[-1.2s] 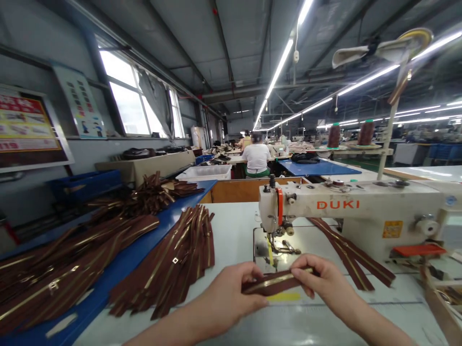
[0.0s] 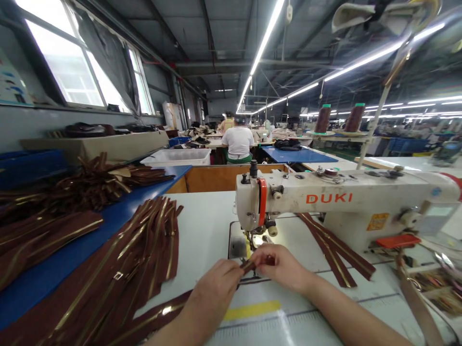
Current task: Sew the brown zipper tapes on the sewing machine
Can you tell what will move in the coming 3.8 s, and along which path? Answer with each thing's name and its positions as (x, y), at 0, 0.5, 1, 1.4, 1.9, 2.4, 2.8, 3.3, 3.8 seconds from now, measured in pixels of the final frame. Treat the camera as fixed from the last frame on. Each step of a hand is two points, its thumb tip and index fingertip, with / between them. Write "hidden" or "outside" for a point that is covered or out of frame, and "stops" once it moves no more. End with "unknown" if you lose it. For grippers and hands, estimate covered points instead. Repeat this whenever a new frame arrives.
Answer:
brown zipper tape with gold teeth: (189, 301) (188, 297) (188, 298) (188, 299) (236, 278) (256, 331) (255, 331) (255, 320) (255, 314)
left hand: (235, 277)/(248, 276) (237, 273)/(248, 277) (231, 279)/(250, 275) (232, 280)/(250, 277) (239, 286)/(251, 285) (245, 294)/(258, 292) (242, 294)/(255, 283) (245, 272)/(256, 264) (243, 271)/(255, 263)
right hand: (258, 268)/(249, 265) (253, 266)/(251, 272) (258, 264)/(255, 270) (258, 264)/(256, 270) (256, 263)/(253, 268) (255, 262)/(253, 267) (255, 257)/(252, 262) (260, 270)/(258, 276) (258, 273)/(257, 278)

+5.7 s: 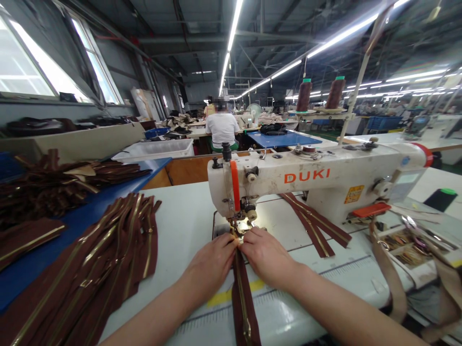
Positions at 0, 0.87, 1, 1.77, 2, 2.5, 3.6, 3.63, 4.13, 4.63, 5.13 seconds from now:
brown zipper tape with gold teeth: (242, 296) (244, 294) (245, 291) (243, 290) (245, 301) (246, 311) (247, 312) (246, 311) (243, 293) (239, 268) (235, 263)
left hand: (232, 252)/(240, 250) (251, 336)/(262, 310) (251, 327)/(264, 309) (248, 326)/(265, 313) (237, 298)/(253, 288) (236, 291)/(251, 284) (237, 294)/(251, 281) (237, 294)/(251, 281) (236, 278)/(248, 268) (235, 257)/(243, 246) (236, 254)/(242, 243)
right hand: (242, 252)/(241, 254) (256, 287)/(251, 300) (256, 288)/(250, 301) (252, 299)/(247, 296) (253, 301)/(247, 297) (259, 292)/(250, 293) (258, 300)/(252, 295) (258, 300)/(252, 295) (252, 283)/(250, 283) (246, 253)/(245, 255) (245, 245)/(243, 245)

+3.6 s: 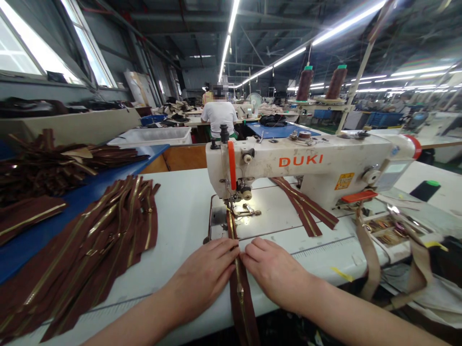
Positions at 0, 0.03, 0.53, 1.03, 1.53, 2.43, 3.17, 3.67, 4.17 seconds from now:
brown zipper tape with gold teeth: (238, 279) (238, 278) (236, 264) (232, 244) (230, 240) (210, 272) hidden hidden hidden
brown zipper tape with gold teeth: (299, 205) (299, 205) (299, 205) (299, 205) (299, 205) (299, 205) (299, 205) (299, 205) (290, 197)
left hand: (230, 264)/(243, 254) (230, 264)/(243, 254) (230, 252)/(241, 244) (229, 234)/(237, 226) (230, 232)/(236, 224) unknown
right hand: (249, 270)/(243, 266) (249, 270)/(244, 266) (244, 257)/(243, 256) (240, 232)/(239, 234) (240, 225)/(238, 226) (227, 242)/(215, 234) (228, 241)/(220, 234) (326, 214)/(318, 212) (295, 203)/(291, 202)

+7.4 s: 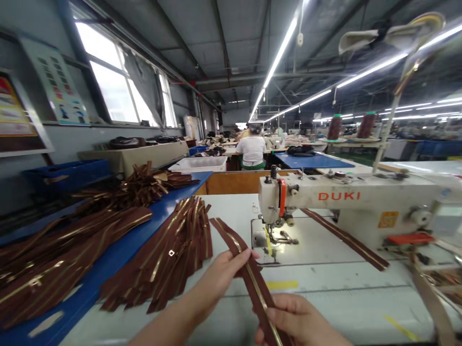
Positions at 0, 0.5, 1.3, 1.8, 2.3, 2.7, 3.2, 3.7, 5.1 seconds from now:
brown zipper tape with gold teeth: (249, 271) (263, 256) (267, 248) (267, 247) (267, 249) (267, 248) (267, 247) (269, 247) (269, 244)
left hand: (254, 252)/(258, 259) (263, 228)/(260, 226) (269, 252)/(271, 242) (271, 249)/(273, 240) (270, 250)/(273, 243) stops
right hand: (266, 305)/(259, 317) (273, 268)/(275, 276) (275, 256)/(274, 257) (278, 253)/(272, 250) (276, 254)/(272, 255) (285, 232)/(280, 234) (267, 227)/(264, 229) (269, 228)/(268, 229) (269, 226)/(268, 229)

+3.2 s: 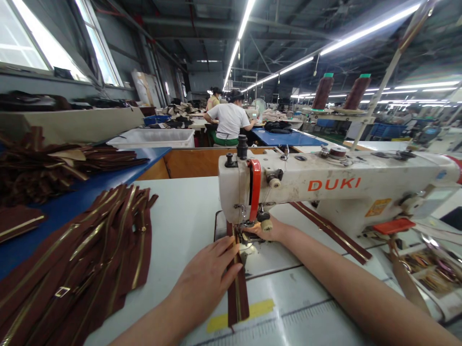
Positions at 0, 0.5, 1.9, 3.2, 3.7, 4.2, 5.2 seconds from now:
brown zipper tape with gold teeth: (234, 250) (238, 248) (239, 246) (240, 247) (240, 250) (241, 252) (242, 254)
left hand: (239, 262)/(241, 247) (240, 262)/(242, 246) (242, 261)/(244, 247) (241, 264)/(245, 250) (244, 281)/(246, 262) (248, 334)/(257, 306) (244, 333)/(258, 307)
right hand: (234, 227)/(231, 228) (237, 226)/(236, 228) (237, 225)/(236, 228) (248, 265)/(246, 268) (254, 274)/(249, 276) (264, 306)/(253, 312) (262, 321)/(256, 324)

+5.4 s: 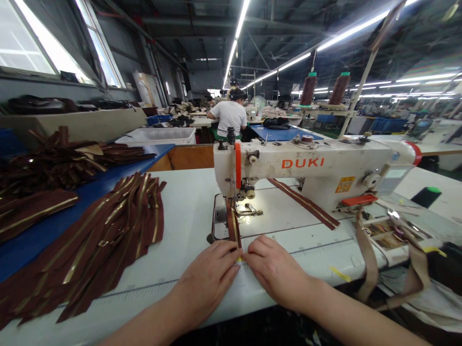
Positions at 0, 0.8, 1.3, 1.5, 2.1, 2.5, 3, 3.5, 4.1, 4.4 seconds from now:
brown zipper tape with gold teeth: (232, 218) (233, 217) (232, 217) (232, 216) (231, 209) (231, 206) (231, 205) (231, 205) (230, 208) (221, 215)
left hand: (236, 265)/(247, 257) (235, 270)/(246, 256) (236, 272)/(245, 254) (237, 273)/(245, 255) (235, 254)/(243, 243) (236, 239)/(240, 229) (233, 231)/(235, 221) (232, 224)/(235, 216) (232, 221)/(234, 215) (215, 249)/(220, 243)
right hand: (249, 264)/(244, 267) (239, 230)/(238, 235) (239, 233)/(239, 233) (238, 233)/(238, 233) (238, 225)/(239, 228) (238, 224)/(239, 227) (239, 223)/(239, 223) (240, 221)/(240, 223) stops

